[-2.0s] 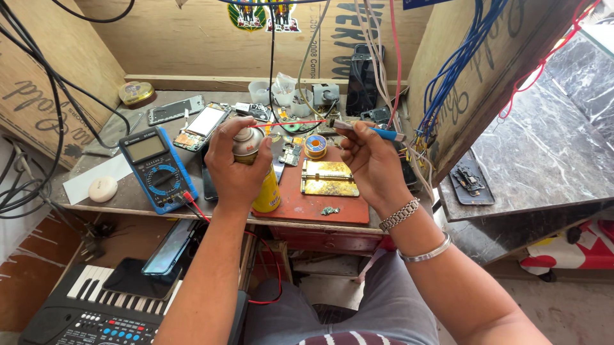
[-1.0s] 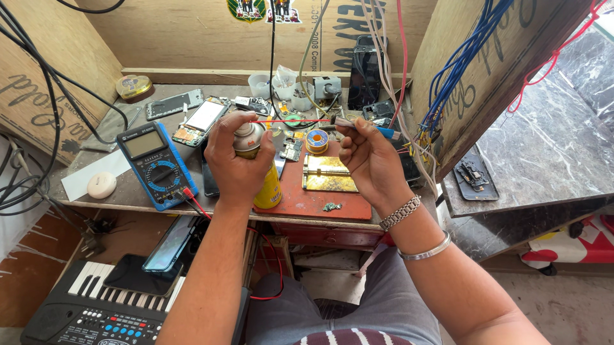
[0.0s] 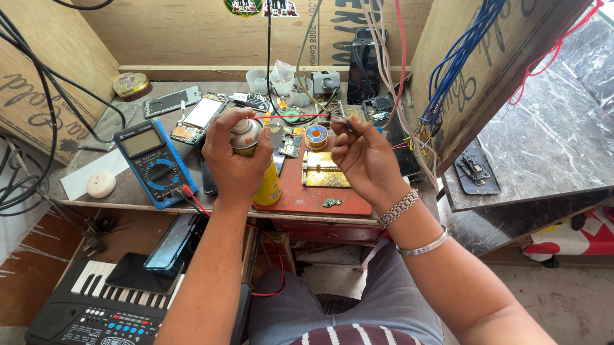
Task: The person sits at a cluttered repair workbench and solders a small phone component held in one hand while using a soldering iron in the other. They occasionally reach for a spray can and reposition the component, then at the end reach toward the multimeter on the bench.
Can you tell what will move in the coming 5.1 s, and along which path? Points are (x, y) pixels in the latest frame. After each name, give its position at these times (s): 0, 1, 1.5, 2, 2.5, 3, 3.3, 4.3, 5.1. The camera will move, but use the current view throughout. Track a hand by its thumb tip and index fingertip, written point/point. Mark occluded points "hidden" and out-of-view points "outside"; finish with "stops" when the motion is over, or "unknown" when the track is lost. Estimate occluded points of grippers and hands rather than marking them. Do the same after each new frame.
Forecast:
yellow spray can with red straw: (257, 165) (213, 194) stops
blue-handled brush tool: (353, 125) (363, 254) (347, 263) (345, 268) (346, 264) (348, 258) (348, 250) stops
small green circuit board: (332, 202) (302, 247) (292, 260) (292, 261) (293, 254) (295, 250) (296, 249) (299, 247) (298, 243)
left hand: (267, 129)/(248, 113) (303, 251)/(301, 231) (297, 262)/(286, 248) (299, 260)/(285, 247) (300, 256)/(286, 242) (300, 252)/(288, 239) (300, 251)/(288, 238) stops
right hand: (357, 116)/(347, 122) (342, 251)/(342, 239) (327, 263)/(325, 256) (329, 264)/(326, 256) (328, 258)/(326, 252) (330, 257)/(328, 251) (330, 249)/(328, 244) stops

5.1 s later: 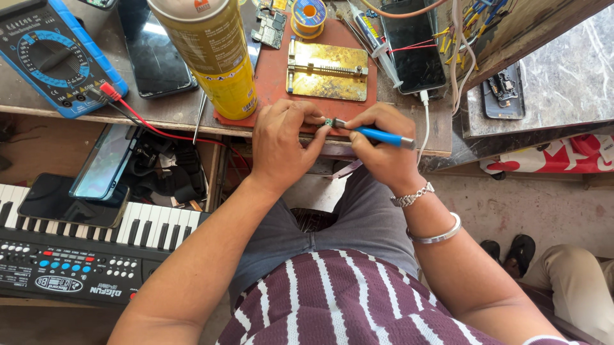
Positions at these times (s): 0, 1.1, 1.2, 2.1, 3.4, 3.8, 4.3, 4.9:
blue-handled brush tool: (375, 134) (380, 125) (381, 132) (381, 122) (387, 115) (379, 128) stops
right hand: (358, 132)/(357, 127) (360, 125)/(358, 120) (360, 127)/(359, 123) (362, 123)/(358, 118) (364, 117)/(362, 110) (362, 124)/(359, 121) (364, 127)/(359, 122) (358, 125)/(355, 120)

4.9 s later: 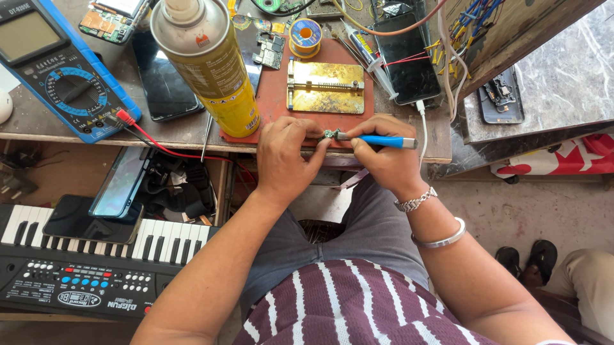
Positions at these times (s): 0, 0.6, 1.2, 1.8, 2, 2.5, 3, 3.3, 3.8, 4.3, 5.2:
blue-handled brush tool: (377, 140) (372, 145) (377, 144) (376, 139) (379, 138) (383, 143) (400, 140) (398, 154) (386, 168) (408, 139) (376, 131)
left hand: (326, 140)/(317, 131) (327, 140)/(317, 132) (326, 140)/(318, 133) (327, 141)/(319, 133) (326, 141)/(318, 134) (327, 141)/(318, 133) (327, 141)/(316, 129) (328, 144)/(322, 129) (331, 150)/(325, 147) (332, 150)/(332, 144) (334, 150)/(330, 142)
right hand: (356, 139)/(353, 135) (354, 142)/(352, 136) (358, 144)/(352, 138) (356, 141)/(353, 137) (358, 137)/(356, 133) (359, 143)/(356, 140) (384, 133)/(375, 142) (381, 139)/(375, 156) (365, 156)/(385, 119) (403, 142)/(393, 117) (349, 128)/(353, 124)

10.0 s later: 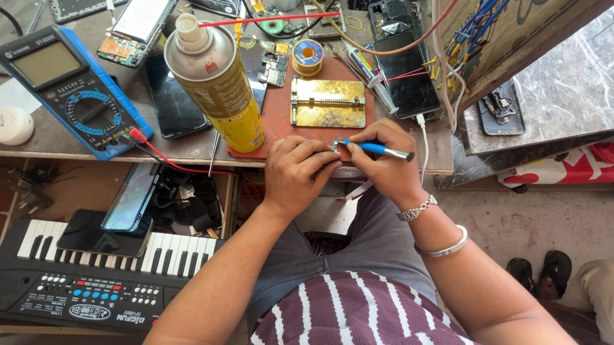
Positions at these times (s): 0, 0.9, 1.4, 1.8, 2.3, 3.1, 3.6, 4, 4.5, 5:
blue-handled brush tool: (375, 149) (374, 153) (374, 152) (374, 152) (374, 151) (375, 150) (374, 150) (373, 152) (376, 147) (399, 126)
left hand: (337, 162)/(334, 156) (338, 163)/(334, 155) (338, 163)/(334, 155) (338, 163)/(334, 156) (337, 163)/(333, 155) (336, 163)/(334, 155) (338, 163)/(334, 156) (338, 164)/(334, 156) (337, 163)/(335, 156) (326, 153)/(329, 141)
right hand: (352, 145)/(357, 141) (352, 150)/(353, 144) (352, 149)/(353, 143) (350, 148)/(353, 143) (351, 147)/(357, 143) (352, 147)/(356, 143) (349, 147)/(355, 141) (350, 146)/(356, 142) (353, 141)/(362, 137) (376, 130)/(396, 102)

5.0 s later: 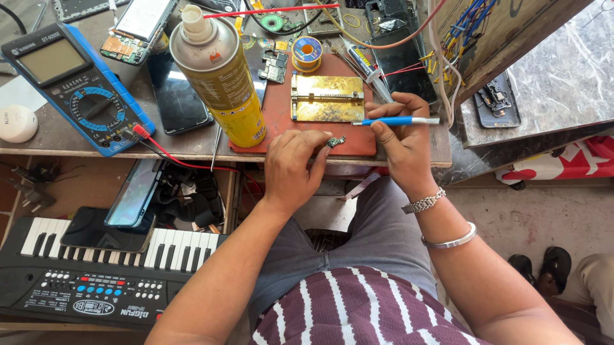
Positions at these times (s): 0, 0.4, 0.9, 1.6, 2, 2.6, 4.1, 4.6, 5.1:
blue-handled brush tool: (396, 121) (392, 115) (382, 119) (382, 122) (376, 122) (396, 89) (395, 36) (392, 40) (365, 27)
small green circuit board: (335, 142) (331, 141) (320, 137) (322, 138) (321, 138) (327, 137) stops
left hand: (325, 148)/(327, 136) (327, 147)/(324, 130) (314, 150)/(314, 137) (310, 140)/(308, 127) (314, 141)/(313, 131) (227, 50)/(160, 4) (236, 33)/outside (235, 35)/outside (234, 35)/outside
right hand: (374, 126)/(393, 97) (374, 122)/(386, 89) (364, 127)/(371, 99) (367, 128)/(371, 95) (361, 134)/(373, 91) (392, 114)/(382, 74) (389, 22)/(366, 9) (388, 25)/(363, 13) (380, 15)/(358, 11)

